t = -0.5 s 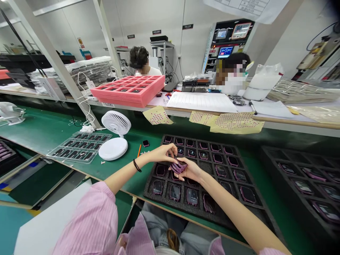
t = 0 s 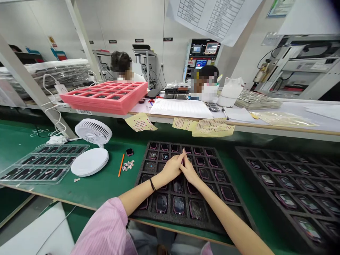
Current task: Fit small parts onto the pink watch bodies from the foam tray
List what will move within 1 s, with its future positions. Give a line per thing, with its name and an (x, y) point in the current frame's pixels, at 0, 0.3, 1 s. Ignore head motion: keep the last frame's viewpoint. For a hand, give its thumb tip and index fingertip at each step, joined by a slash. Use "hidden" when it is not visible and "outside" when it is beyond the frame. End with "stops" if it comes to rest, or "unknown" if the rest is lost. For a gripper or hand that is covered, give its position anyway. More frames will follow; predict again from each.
stack of pink watch bodies: (174, 168) (180, 164) (187, 160)
left hand: (178, 166)/(186, 155) (182, 170)/(184, 157) (178, 158)/(173, 148)
right hand: (176, 161)/(178, 149) (179, 163)/(177, 158) (184, 159)/(183, 154)

